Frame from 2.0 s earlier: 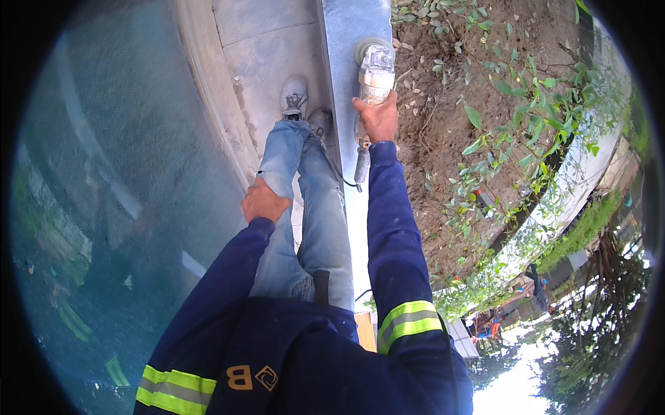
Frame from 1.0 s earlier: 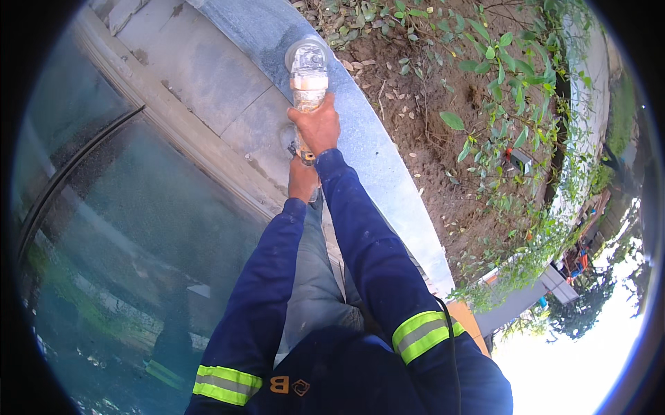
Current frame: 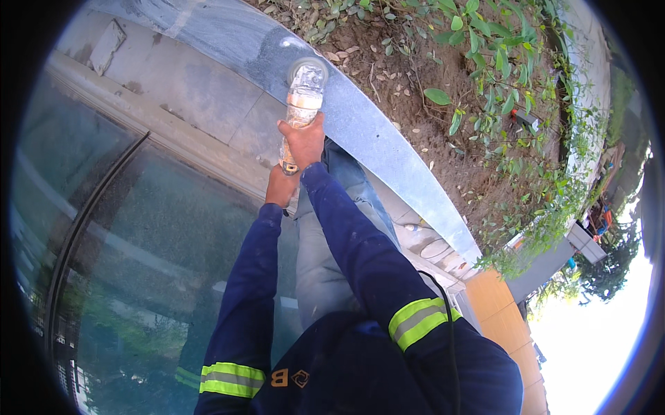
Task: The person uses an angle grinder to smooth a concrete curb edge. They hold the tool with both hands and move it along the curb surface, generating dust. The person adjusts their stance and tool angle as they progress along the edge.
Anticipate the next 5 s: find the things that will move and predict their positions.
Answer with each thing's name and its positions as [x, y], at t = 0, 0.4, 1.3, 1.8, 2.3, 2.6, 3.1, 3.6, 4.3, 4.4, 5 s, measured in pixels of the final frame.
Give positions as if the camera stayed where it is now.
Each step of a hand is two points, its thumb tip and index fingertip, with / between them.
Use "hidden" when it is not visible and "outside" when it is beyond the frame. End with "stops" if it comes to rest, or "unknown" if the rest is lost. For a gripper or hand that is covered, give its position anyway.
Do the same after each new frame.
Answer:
dusty corded angle grinder: [301, 110] [326, 119] [286, 87] [284, 82] [286, 81] [293, 86] [295, 93] [295, 94] [308, 98] [310, 90] [324, 105]
left hand: [303, 169]/[300, 170] [319, 174]/[314, 174] [303, 153]/[306, 151] [304, 147]/[306, 145] [308, 148]/[310, 146] [315, 147]/[316, 146] [317, 154]/[319, 152] [318, 155]/[320, 153] [330, 154]/[330, 155] [329, 150]/[331, 150] [348, 162]/[345, 161]
right hand: [281, 122]/[309, 117] [303, 125]/[329, 122] [273, 105]/[299, 91] [271, 101]/[298, 84] [272, 102]/[298, 85] [279, 105]/[304, 88] [281, 111]/[307, 94] [281, 114]/[306, 96] [294, 114]/[320, 97] [293, 109]/[319, 91] [305, 118]/[324, 106]

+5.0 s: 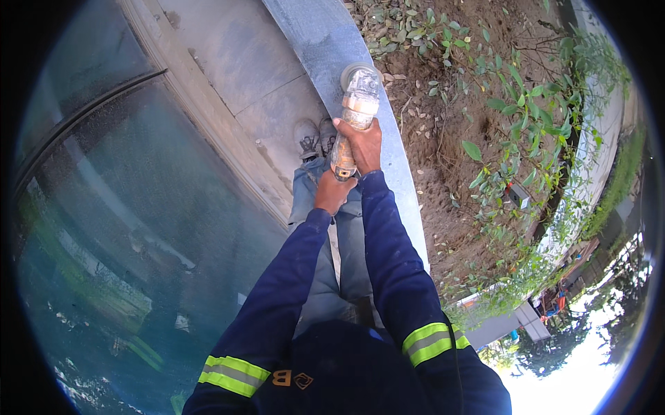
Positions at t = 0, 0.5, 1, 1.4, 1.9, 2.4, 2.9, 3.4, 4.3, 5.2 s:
dusty corded angle grinder: [356, 116] [358, 122] [337, 113] [360, 105] [350, 117] [355, 121] [346, 117] [354, 101] [357, 111] [360, 103]
left hand: [354, 178]/[351, 176] [354, 184]/[340, 174] [343, 179]/[337, 169] [352, 171]/[346, 162] [350, 181]/[344, 172] [361, 190]/[341, 174] [330, 253]/[289, 230] [323, 240]/[294, 227] stops
right hand: [337, 120]/[355, 117] [338, 122]/[354, 116] [320, 117]/[337, 110] [340, 104]/[355, 100] [333, 115]/[352, 114] [337, 123]/[356, 118] [330, 125]/[356, 115] [337, 112]/[358, 100] [340, 126]/[362, 106] [344, 112]/[363, 100]

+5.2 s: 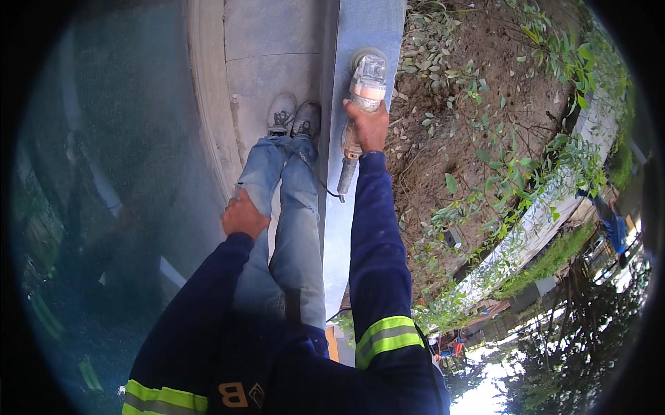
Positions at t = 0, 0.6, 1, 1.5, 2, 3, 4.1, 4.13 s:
dusty corded angle grinder: [364, 102] [366, 103] [361, 98] [359, 96] [369, 129] [360, 129] stops
right hand: [348, 103]/[366, 100] [348, 103]/[367, 102] [342, 99]/[363, 99] [342, 98]/[364, 99] [351, 129]/[368, 127] [342, 131]/[362, 130] stops

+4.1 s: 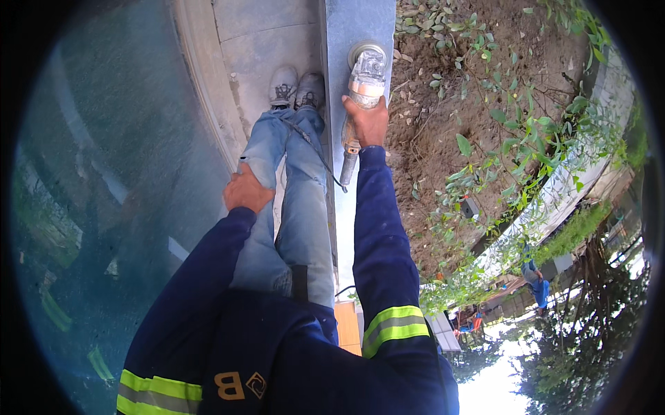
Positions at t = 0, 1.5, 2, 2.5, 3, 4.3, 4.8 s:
dusty corded angle grinder: [363, 98] [366, 101] [360, 99] [363, 94] [366, 88] [360, 81] [380, 76]
right hand: [344, 98]/[367, 98] [347, 101]/[368, 100] [342, 101]/[365, 99] [344, 95]/[367, 95] [346, 89]/[370, 87] [341, 82]/[362, 79] [360, 73]/[375, 69]

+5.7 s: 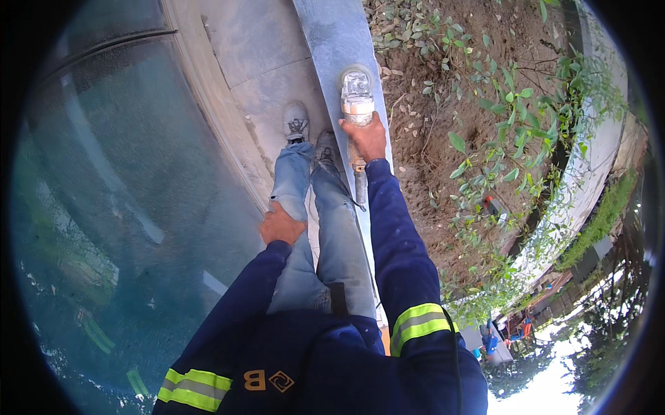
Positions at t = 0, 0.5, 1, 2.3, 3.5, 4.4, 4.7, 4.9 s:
dusty corded angle grinder: [357, 114] [361, 116] [343, 128] [354, 137] [355, 134] [377, 125] [361, 133] [366, 123]
left hand: [303, 223]/[273, 205] [307, 243]/[269, 212] [309, 248]/[270, 219] [311, 255]/[269, 228] [289, 204]/[257, 187] [293, 198]/[266, 185] stops
right hand: [342, 122]/[365, 116] [346, 124]/[370, 117] [331, 141]/[354, 129] [340, 148]/[362, 139] [340, 143]/[363, 136] [359, 127]/[378, 123] [346, 141]/[369, 135] [350, 127]/[373, 123]

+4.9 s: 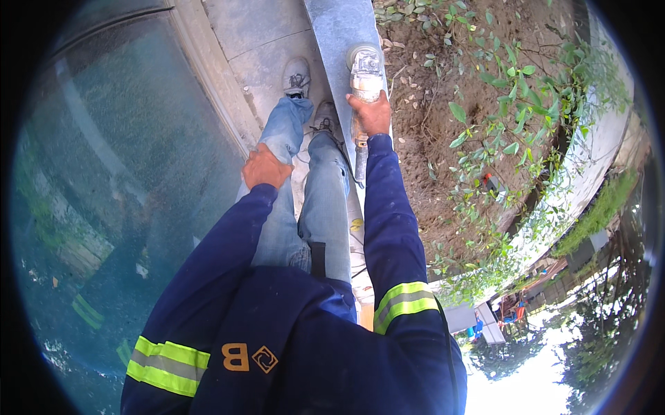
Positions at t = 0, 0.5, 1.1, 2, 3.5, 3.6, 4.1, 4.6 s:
dusty corded angle grinder: [365, 92] [361, 95] [364, 98] [351, 103] [335, 79] [330, 79] [335, 73] [337, 67]
left hand: [288, 166]/[262, 153] [289, 168]/[264, 155] [290, 168]/[264, 154] [288, 171]/[261, 155] [324, 136]/[323, 131] [320, 135]/[320, 131] [322, 131]/[323, 129] [324, 123]/[326, 122]
right hand: [348, 96]/[371, 93] [345, 101]/[367, 97] [347, 104]/[370, 101] [335, 113]/[360, 106] [323, 79]/[338, 80] [317, 80]/[334, 82] [321, 74]/[337, 75] [321, 66]/[337, 68]

